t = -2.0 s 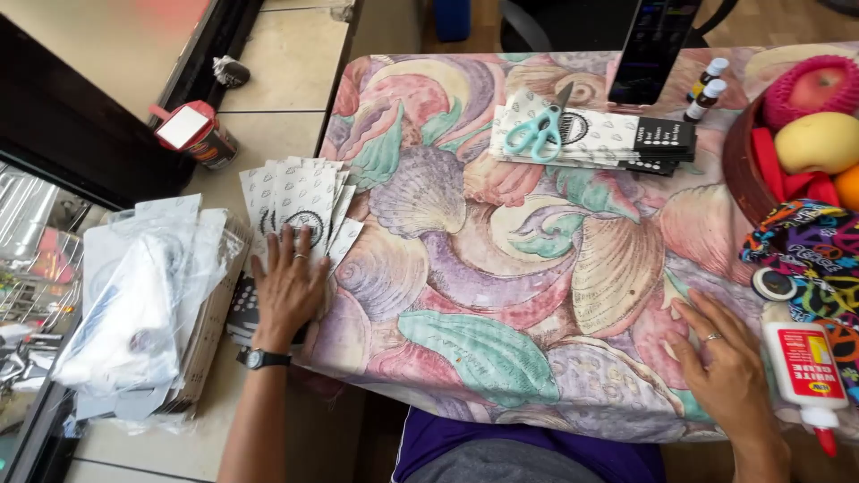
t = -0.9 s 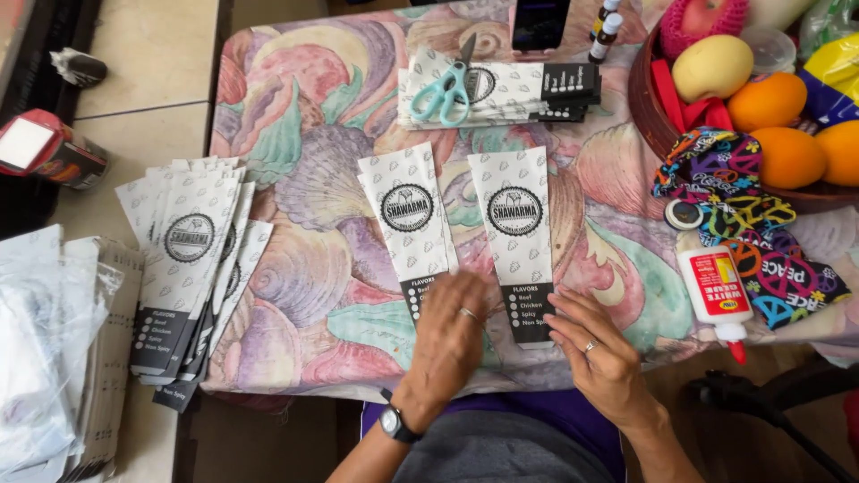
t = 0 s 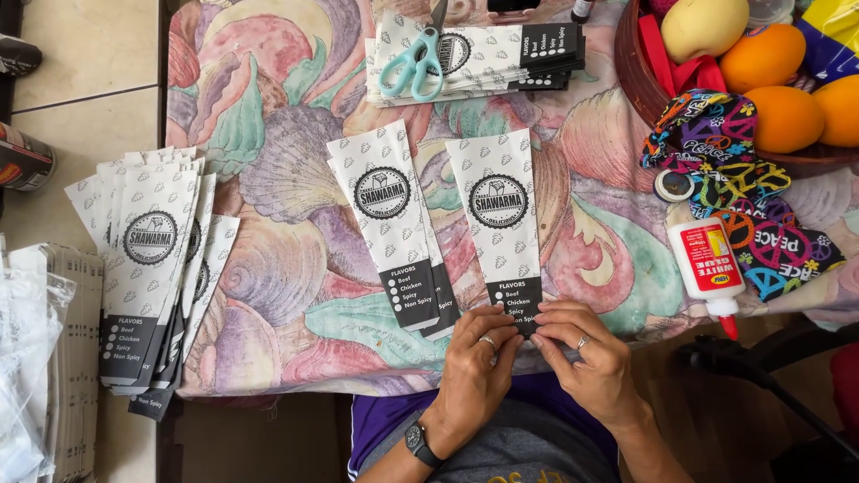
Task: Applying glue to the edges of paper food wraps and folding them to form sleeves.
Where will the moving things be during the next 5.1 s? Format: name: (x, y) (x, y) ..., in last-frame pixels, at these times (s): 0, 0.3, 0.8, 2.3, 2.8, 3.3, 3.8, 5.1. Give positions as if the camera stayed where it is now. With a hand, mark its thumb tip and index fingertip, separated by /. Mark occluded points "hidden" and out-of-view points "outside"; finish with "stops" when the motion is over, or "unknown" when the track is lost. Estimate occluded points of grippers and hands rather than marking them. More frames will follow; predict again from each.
shawarma paper wrap: (503, 229) (503, 229) (554, 219) (615, 206) (615, 206) (615, 206) (615, 206) (626, 213)
shawarma paper wrap: (391, 221) (391, 221) (392, 221) (531, 225) (531, 226) (531, 224) (529, 225) (570, 218)
left hand: (522, 335)/(518, 333) (503, 332)/(519, 331) (397, 334)/(430, 271) (549, 346)/(547, 328) (549, 340)/(547, 336) (544, 332)/(539, 335) (537, 333)/(548, 314) (579, 324)/(595, 290)
right hand: (534, 333)/(536, 331) (544, 330)/(537, 329) (573, 327)/(564, 307) (557, 342)/(562, 331) (561, 338)/(562, 333) (563, 330)/(564, 332) (565, 326)/(567, 323) (639, 314)/(643, 291)

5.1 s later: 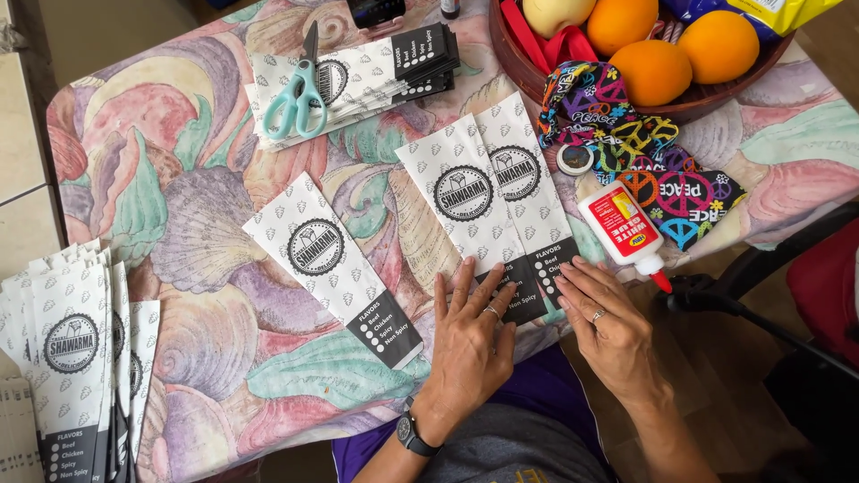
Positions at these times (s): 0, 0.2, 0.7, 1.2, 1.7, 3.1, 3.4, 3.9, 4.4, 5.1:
shawarma paper wrap: (334, 270) (334, 270) (331, 269) (409, 249) (407, 250) (422, 245) stops
shawarma paper wrap: (72, 373) (72, 373) (72, 373) (72, 373) (72, 373) (72, 373) (86, 365) (293, 291) (317, 287) (344, 286)
shawarma paper wrap: hidden hidden hidden hidden hidden hidden hidden (262, 305) (276, 300) (233, 317)
left hand: (507, 323)/(514, 285) (506, 323)/(512, 285) (388, 347)/(382, 317) (445, 370)/(436, 355) (439, 354)/(434, 350) (115, 416)/(104, 353) (117, 393)/(89, 357) (341, 306)/(306, 278) (334, 355)/(320, 319) (406, 395)/(394, 371)
right hand: (560, 299)/(556, 277) (559, 299)/(555, 279) (541, 309)/(535, 293) (453, 363)/(449, 350) (449, 351)/(453, 351) (478, 344)/(463, 327) (477, 345)/(462, 328) (427, 368)/(411, 353) (405, 397)/(373, 369) (412, 390)/(402, 375)

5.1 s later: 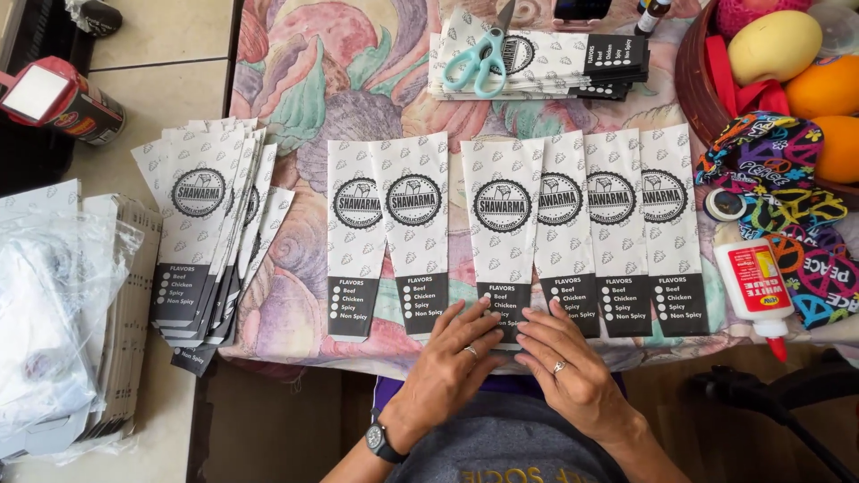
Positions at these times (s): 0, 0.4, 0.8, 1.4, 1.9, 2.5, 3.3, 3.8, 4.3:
shawarma paper wrap: (503, 236) (505, 235) (505, 235) (521, 231) stops
shawarma paper wrap: (417, 231) (417, 231) (417, 231) (417, 231) (419, 229) (418, 229) (479, 232) stops
left hand: (506, 359)/(503, 333) (502, 344)/(504, 336) (490, 335)/(504, 328) (517, 332)/(535, 312) (418, 321)/(450, 280) (414, 329)/(438, 276) (484, 340)/(485, 313) (480, 343)/(481, 332) (465, 327)/(479, 322)
right hand: (516, 356)/(517, 337) (514, 348)/(516, 337) (524, 337)/(520, 335) (576, 341)/(573, 321) (536, 341)/(536, 320) (533, 337)/(528, 321) (531, 340)/(529, 322) (493, 342)/(495, 333) (495, 334)/(493, 332)

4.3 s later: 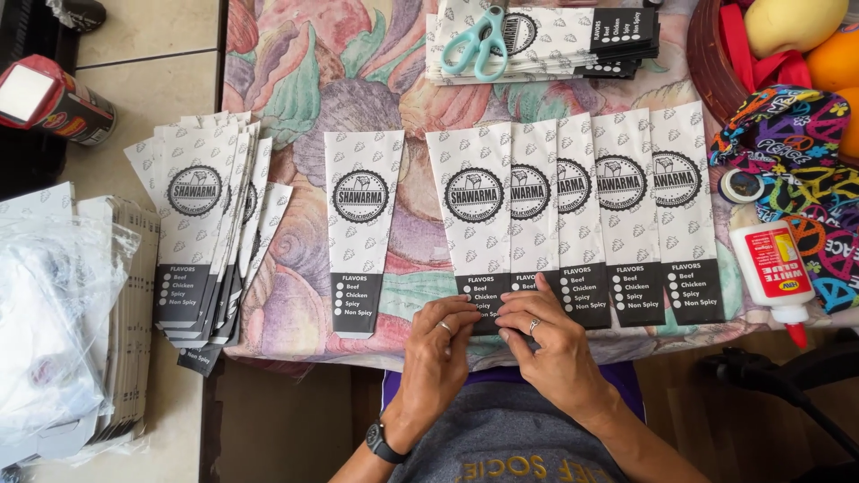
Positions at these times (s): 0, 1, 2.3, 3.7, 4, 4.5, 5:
shawarma paper wrap: (358, 227) (416, 225) (422, 229) stops
shawarma paper wrap: (189, 219) (189, 219) (189, 219) (320, 227) (368, 227) (374, 226) (364, 230)
left hand: (467, 321)/(481, 316) (416, 313)/(443, 272) (428, 335)/(428, 326) (394, 296)/(335, 260) (438, 301)/(382, 264) (364, 319)/(367, 282) (376, 337)/(372, 315)
right hand: (498, 328)/(496, 326) (497, 332)/(485, 317) (441, 333)/(441, 329) (441, 335)/(434, 327) (442, 333)/(430, 323) (442, 333)/(428, 321) (418, 334)/(406, 325)

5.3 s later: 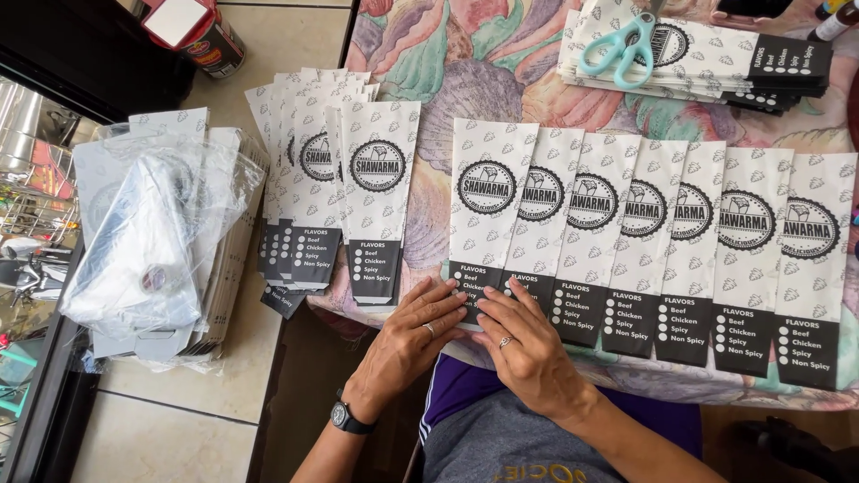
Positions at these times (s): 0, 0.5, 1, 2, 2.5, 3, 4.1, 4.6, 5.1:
shawarma paper wrap: (376, 196) (376, 196) (376, 196) (432, 207) (433, 215) stops
left hand: (463, 332)/(468, 309) (465, 319)/(466, 318) (409, 289)/(417, 266) (434, 306)/(436, 284) (420, 325)/(423, 305) (419, 313)/(420, 306) (344, 254)/(334, 240) (325, 253)/(326, 245) (287, 240)/(292, 235)
right hand: (470, 332)/(476, 317) (480, 323)/(484, 327) (481, 323)/(479, 321) (478, 326)/(473, 312) (426, 331)/(432, 310) (428, 315)/(434, 314) (435, 315)/(434, 306) stops

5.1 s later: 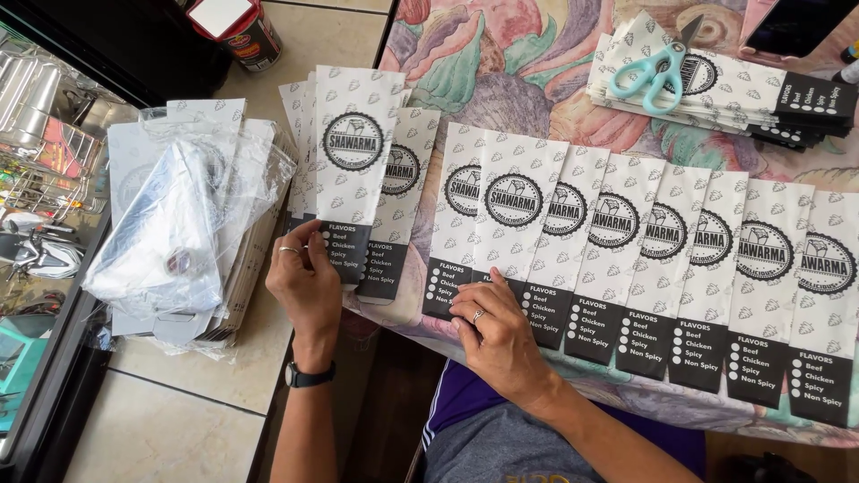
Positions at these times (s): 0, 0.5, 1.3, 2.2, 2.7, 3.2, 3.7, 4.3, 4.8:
shawarma paper wrap: (396, 203) (394, 202) (419, 205) (421, 207) (416, 212) (415, 205) stops
left hand: (312, 234)/(317, 230) (385, 265)/(393, 246) (391, 311)/(394, 292) (402, 301)/(391, 290) (379, 298)/(396, 294) (609, 312)/(619, 310) (840, 401)/(839, 399) (816, 423)/(843, 397) (812, 424)/(841, 397)
right hand: (452, 319)/(451, 311) (456, 316)/(443, 304) (397, 314)/(409, 298) (407, 301)/(415, 303) (420, 303)/(410, 296) outside outside outside outside

